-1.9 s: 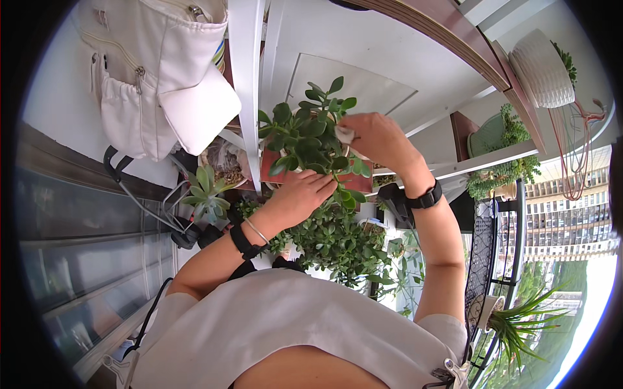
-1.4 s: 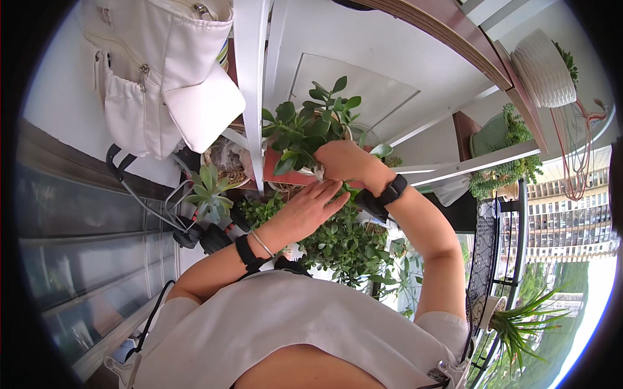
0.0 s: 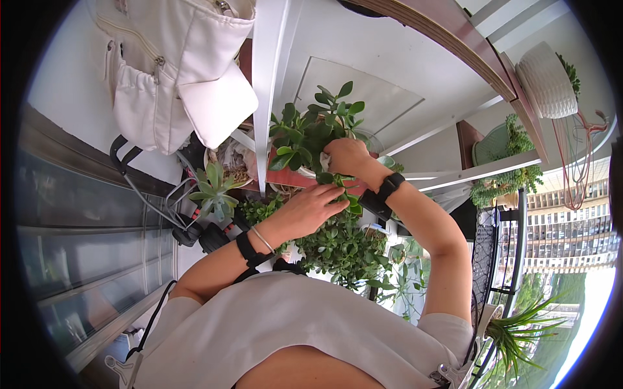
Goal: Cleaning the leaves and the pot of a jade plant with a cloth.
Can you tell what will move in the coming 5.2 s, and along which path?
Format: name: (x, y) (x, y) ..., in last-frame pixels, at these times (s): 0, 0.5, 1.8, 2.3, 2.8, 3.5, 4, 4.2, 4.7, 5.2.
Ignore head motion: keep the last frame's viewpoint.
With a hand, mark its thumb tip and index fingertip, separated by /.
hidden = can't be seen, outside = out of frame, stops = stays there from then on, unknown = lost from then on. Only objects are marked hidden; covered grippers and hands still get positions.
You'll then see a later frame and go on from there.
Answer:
crumpled white cloth: (325, 160) hidden (303, 204) (301, 167) (308, 175) (306, 191) (310, 178) stops
left hand: (330, 214)/(345, 202) (331, 213)/(347, 202) (339, 143)/(340, 139) (347, 143)/(346, 138) (327, 179)/(338, 154) (305, 185)/(305, 181) (306, 165)/(308, 165) (313, 160)/(317, 157) stops
right hand: (332, 169)/(331, 159) (320, 161)/(326, 153) (315, 196)/(312, 191) (326, 164)/(325, 156) (334, 162)/(331, 156) (320, 184)/(319, 179) (328, 182)/(331, 178) (329, 179)/(334, 174) (329, 174)/(336, 171) (318, 173)/(323, 167)

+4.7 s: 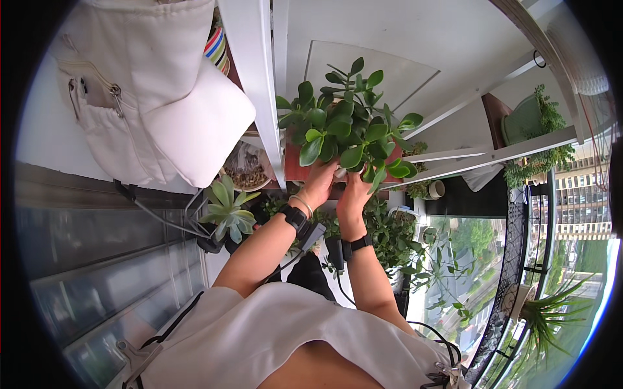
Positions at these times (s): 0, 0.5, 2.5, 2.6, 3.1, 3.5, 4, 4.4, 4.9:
crumpled white cloth: (340, 172) (334, 172) (394, 197) (402, 194) (399, 145) (384, 163) (391, 145) (363, 143) (395, 144)
left hand: (340, 157)/(342, 151) (335, 156)/(339, 154) (329, 175)/(333, 171) (333, 182)/(337, 179) (378, 122)/(379, 125) (366, 110)/(361, 112) (377, 170)/(380, 158) (376, 180)/(387, 163) (399, 157)/(410, 142)
right hand: (354, 167)/(361, 163) (341, 167)/(346, 159) (403, 199)/(402, 189) (410, 196)/(408, 186) (404, 143)/(394, 136) (383, 157)/(379, 148) (392, 144)/(386, 136) (368, 153)/(354, 143) (394, 140)/(391, 129)

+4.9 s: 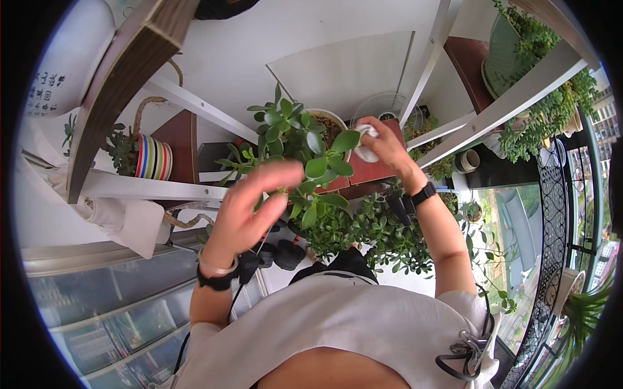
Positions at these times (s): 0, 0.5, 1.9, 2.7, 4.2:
jade plant in a white pot: (308, 152) (305, 153) (309, 157) (315, 196) (359, 373)
crumpled white cloth: (365, 143) (349, 129) (358, 156) (366, 196) (366, 388)
left hand: (283, 198)/(295, 176) (313, 212)/(315, 213) unknown
right hand: (360, 139)/(356, 127) (345, 130)/(350, 130) (354, 153)/(358, 150) (365, 196)/(365, 188) (366, 388)/(371, 385)

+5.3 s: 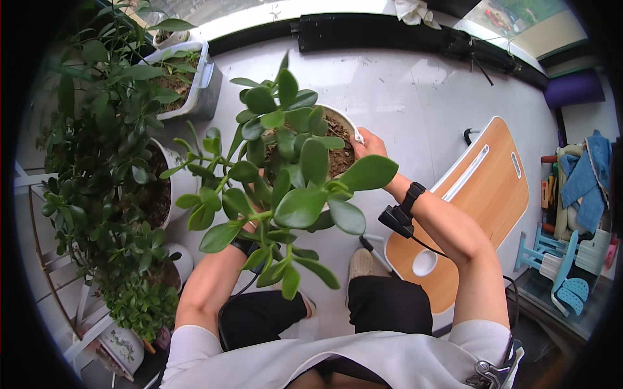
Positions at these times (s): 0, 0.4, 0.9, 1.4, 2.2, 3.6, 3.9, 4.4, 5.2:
jade plant in a white pot: (298, 160) (297, 156) (333, 165) (356, 185) (359, 179) (344, 159) (333, 158) (329, 157) (350, 187)
crumpled white cloth: (358, 136) (365, 125) (376, 130) (426, 174) (433, 172) hidden (427, 192) (447, 180) (445, 238)
wooden folding lap table: (465, 212) (465, 212) (465, 212) (465, 212) (474, 202) (477, 190) (496, 167) (511, 152) (512, 153)
right hand: (353, 137)/(352, 139) (357, 130)/(355, 131) (367, 129)/(365, 131) (412, 151)/(411, 148) (432, 169)/(443, 181) (403, 227)/(406, 219) (431, 195)/(432, 188) (449, 181)/(451, 179) (441, 237)/(444, 239)

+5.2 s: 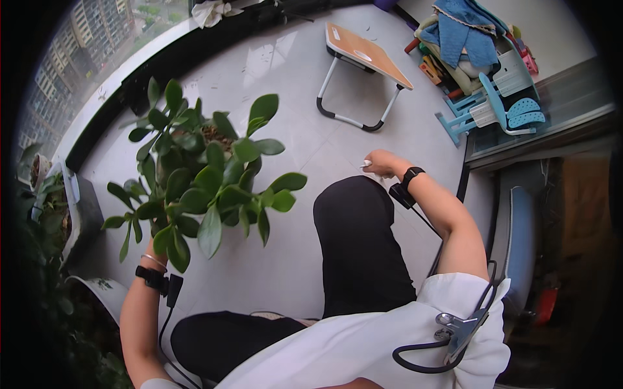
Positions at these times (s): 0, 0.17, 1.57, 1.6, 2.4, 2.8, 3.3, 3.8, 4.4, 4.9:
jade plant in a white pot: (202, 167) (195, 171) (299, 98) stops
crumpled white cloth: (369, 166) (388, 156) (392, 73) (392, 74) hidden hidden (418, 127) (442, 98) (444, 95) (436, 82)
wooden folding lap table: (368, 54) (368, 54) (369, 54) (371, 55) (355, 74) (370, 49) (381, 74) (409, 55) (424, 58) (424, 54)
left hand: (170, 218)/(173, 208) (160, 224)/(164, 218) (343, 50)/(340, 55) (343, 51)/(340, 55) (319, 72)/(317, 74) (282, 70)/(289, 73) (301, 78)/(299, 79) (362, 29)/(362, 38) (394, 70)/(389, 70) (358, 68)/(356, 68)
right hand: (365, 168)/(369, 169) (382, 155)/(386, 156) (394, 58)/(386, 59) (393, 59)/(385, 60) (384, 84)/(382, 86) (421, 73)/(424, 71) (423, 105)/(419, 106) (449, 85)/(444, 86) (454, 83)/(447, 83) (443, 73)/(441, 76)

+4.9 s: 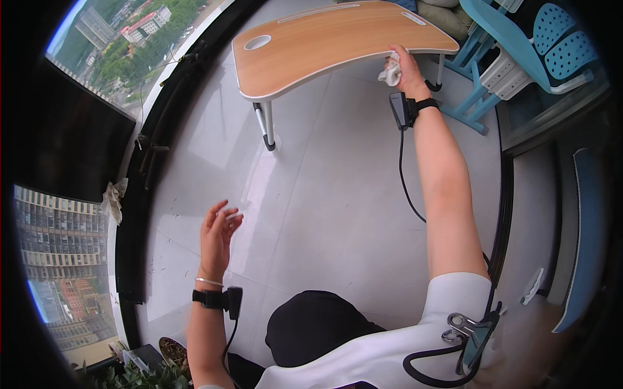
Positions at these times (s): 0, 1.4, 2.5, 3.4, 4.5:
jade plant in a white pot: (170, 360) (170, 360) (185, 367) (178, 374) (182, 374)
crumpled white cloth: (390, 70) (210, 301) (167, 316) (186, 338) (220, 379)
wooden folding lap table: (336, 41) (324, 63) stops
left hand: (220, 212)/(225, 202) (229, 365)/(231, 358) (206, 383)/(207, 377) (207, 378)/(212, 366) outside/(224, 388)
right hand: (390, 45)/(391, 52) (196, 295)/(197, 294) (156, 320)/(166, 317) (188, 340)/(179, 329) (212, 369)/(208, 373)

